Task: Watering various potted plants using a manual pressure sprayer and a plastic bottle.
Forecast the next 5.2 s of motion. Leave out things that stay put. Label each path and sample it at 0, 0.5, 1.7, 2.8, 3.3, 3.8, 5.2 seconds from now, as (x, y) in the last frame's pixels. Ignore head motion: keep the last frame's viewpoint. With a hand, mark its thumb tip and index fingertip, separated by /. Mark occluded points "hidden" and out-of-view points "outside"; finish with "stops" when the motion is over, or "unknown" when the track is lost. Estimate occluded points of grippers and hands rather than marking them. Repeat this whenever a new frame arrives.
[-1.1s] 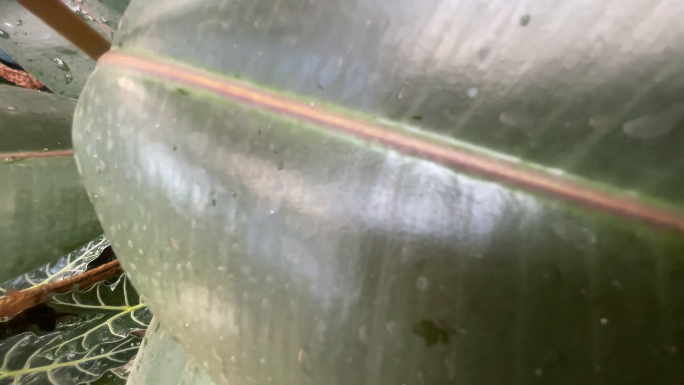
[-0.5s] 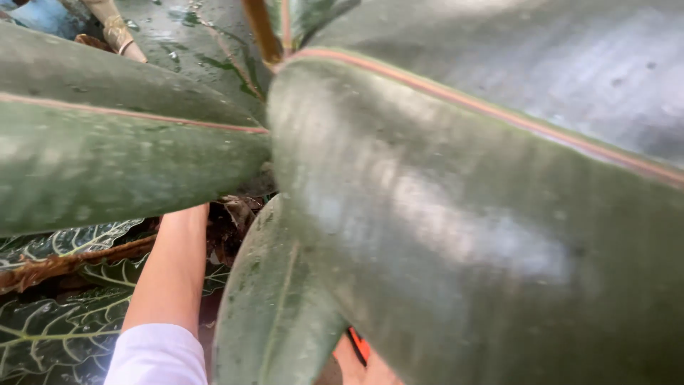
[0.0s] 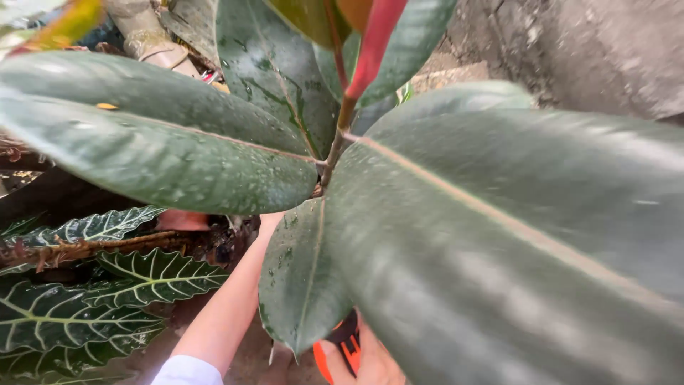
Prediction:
orange pressure sprayer: (340, 351) (382, 344) outside outside outside outside outside
left hand: (290, 190)/(280, 175) (302, 217)/(297, 210) outside outside outside outside outside
right hand: (336, 345)/(372, 307) (382, 340)/(411, 305) outside outside outside outside outside

